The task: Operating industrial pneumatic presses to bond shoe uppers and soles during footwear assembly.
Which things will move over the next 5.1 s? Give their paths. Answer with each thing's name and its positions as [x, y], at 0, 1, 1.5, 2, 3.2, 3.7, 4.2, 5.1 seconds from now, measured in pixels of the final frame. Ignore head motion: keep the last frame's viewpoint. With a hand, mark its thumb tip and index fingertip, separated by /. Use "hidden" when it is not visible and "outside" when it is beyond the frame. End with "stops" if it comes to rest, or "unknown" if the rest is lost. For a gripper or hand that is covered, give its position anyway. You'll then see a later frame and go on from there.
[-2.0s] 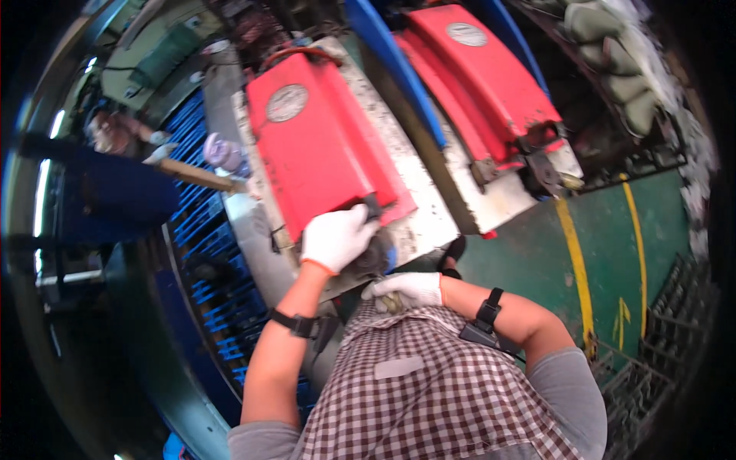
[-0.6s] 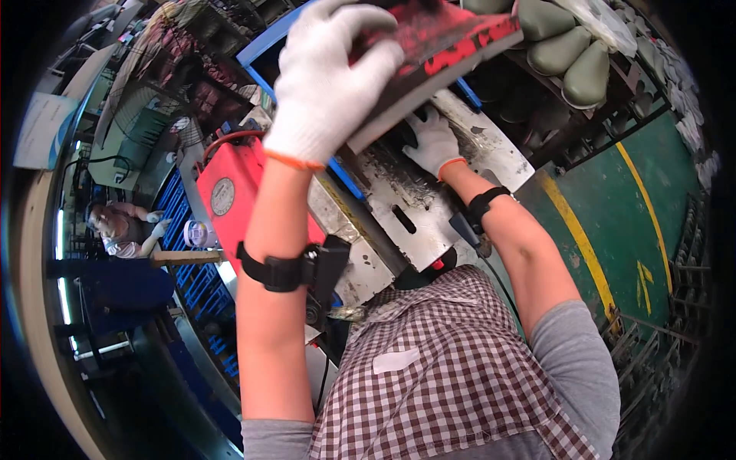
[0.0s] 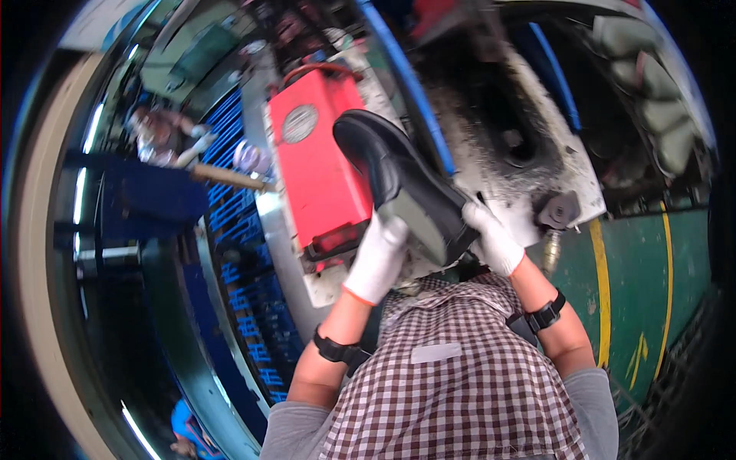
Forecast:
black leather shoe: [403, 184] [264, 286] [250, 275] stops
left hand: [386, 209]/[390, 188] [268, 285]/[254, 293] [264, 236]/[251, 228] [402, 231]/[393, 228] stops
right hand: [460, 208]/[440, 187] [423, 275]/[405, 270] [410, 273]/[395, 267] [399, 249]/[387, 237] [415, 277]/[424, 258] stops

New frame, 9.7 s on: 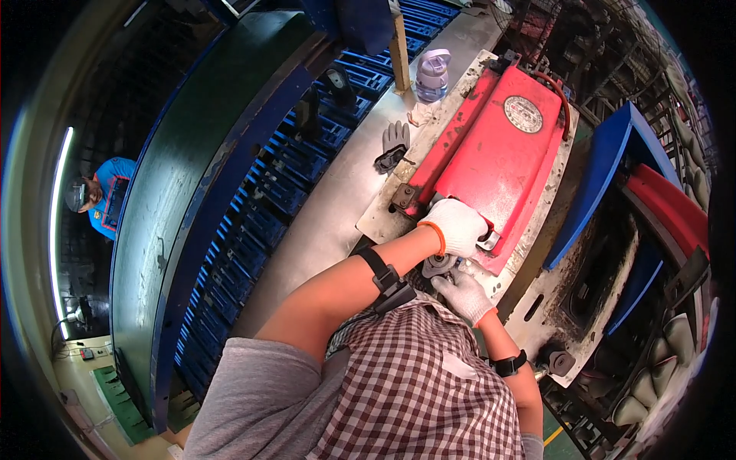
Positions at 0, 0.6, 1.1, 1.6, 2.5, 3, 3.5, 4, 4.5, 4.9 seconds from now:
brass-colored press locking lever: [455, 273] [456, 273] [456, 274] [457, 273] [441, 276] [443, 280] [441, 291] [452, 294] stops
left hand: [467, 248]/[466, 239] [468, 249]/[466, 239] [470, 252]/[465, 240] [470, 253]/[466, 240] [471, 254]/[457, 234] [489, 232]/[474, 233] [392, 173]/[421, 181] [342, 180]/[391, 183] [337, 191]/[372, 172] [380, 207]/[395, 180]
right hand: [434, 281]/[440, 271] [433, 280]/[440, 271] [433, 279]/[439, 271] [434, 279]/[440, 271] [425, 277]/[433, 272] [428, 277]/[435, 276] [432, 279]/[442, 272] [467, 242]/[475, 231] [434, 224]/[449, 221] [413, 226]/[419, 206]

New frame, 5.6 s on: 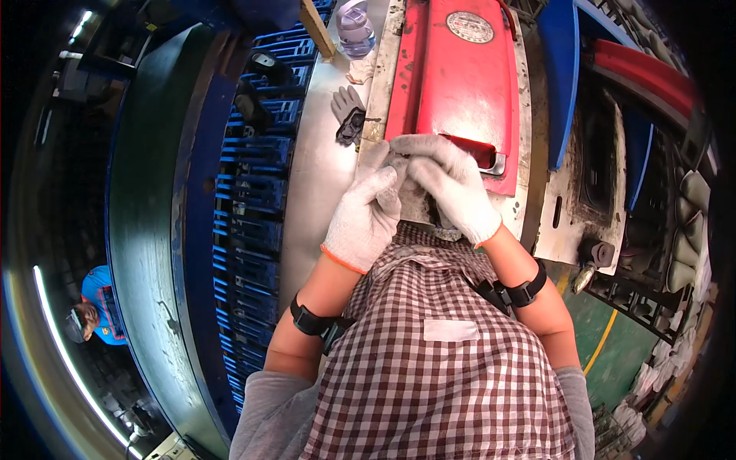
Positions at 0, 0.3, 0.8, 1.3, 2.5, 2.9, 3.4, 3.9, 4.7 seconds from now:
red press lid with black handle: [650, 75] [650, 75] [650, 75] [650, 75] [650, 75] [650, 75] [650, 75] [650, 75] [666, 106]
black leather shoe: hidden hidden hidden hidden [238, 301] [242, 304] [278, 266] [574, 162] [604, 148]
left hand: [386, 172]/[386, 142] [389, 173]/[373, 138] [379, 178]/[373, 139] [383, 177]/[398, 167] [235, 293]/[240, 300] [222, 299]/[233, 292] [270, 286]/[290, 265] [544, 178]/[511, 102] unknown
right hand: [410, 158]/[399, 154] [407, 152]/[402, 160] [405, 161]/[400, 160] [391, 164]/[394, 157] [494, 138]/[491, 124] [527, 137]/[521, 123] [473, 163]/[471, 146] [575, 206]/[585, 172] [589, 170]/[603, 155]

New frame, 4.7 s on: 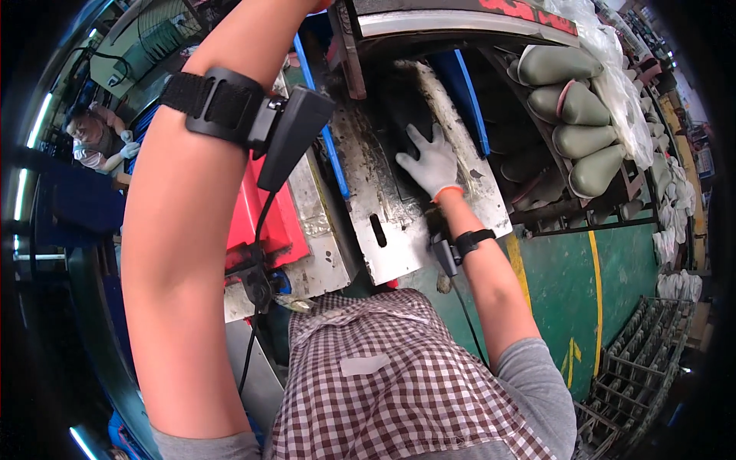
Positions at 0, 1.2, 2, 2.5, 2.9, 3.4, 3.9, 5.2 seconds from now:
red press lid with black handle: [443, 14] [406, 118] stops
brass-colored press locking lever: [444, 279] [495, 242] stops
left hand: outside [414, 213]/[431, 191] [226, 284]/[258, 262] [199, 290]/[224, 264] [196, 303]/[219, 277] [172, 304]/[174, 262] [188, 307]/[181, 262] [200, 305]/[180, 255]
right hand: [404, 156]/[415, 127] [524, 226]/[523, 215] [249, 253]/[254, 252] [224, 272]/[211, 266] [220, 269]/[217, 268] [220, 266]/[217, 260] [208, 279]/[199, 264] [218, 267]/[218, 262]

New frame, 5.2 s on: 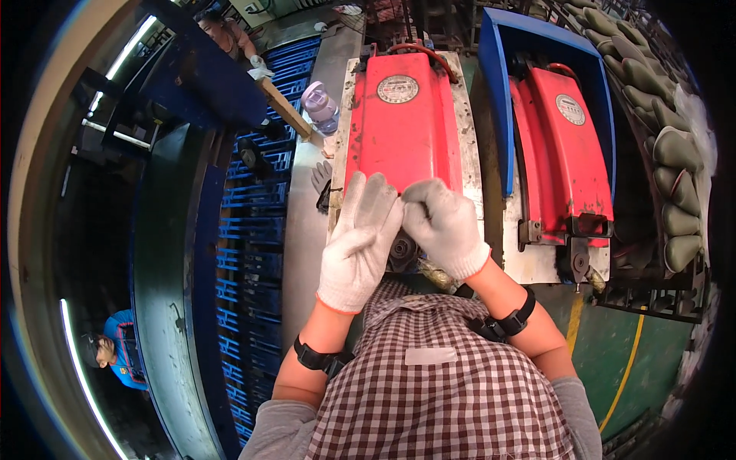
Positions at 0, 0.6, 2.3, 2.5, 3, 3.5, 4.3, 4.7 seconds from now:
red press lid with black handle: [399, 133] [399, 133] [399, 133] [399, 133] [399, 133] [399, 133] [398, 128] [407, 96]
brass-colored press locking lever: [437, 276] [437, 276] [438, 278] [429, 269] [423, 265] [416, 269] [374, 278] [376, 265]
left hand: [371, 232]/[358, 175] [405, 220]/[403, 185] [410, 222]/[405, 210] [427, 224]/[413, 218] [437, 231]/[409, 226] [435, 231]/[411, 227] [426, 215]/[408, 211] [385, 104]/[390, 46]
right hand: [408, 203]/[411, 198] [410, 199]/[392, 202] [428, 264]/[432, 266] [417, 278]/[425, 269] [409, 275]/[419, 276] [405, 274]/[412, 274] [391, 283]/[404, 298] [404, 178]/[424, 152]

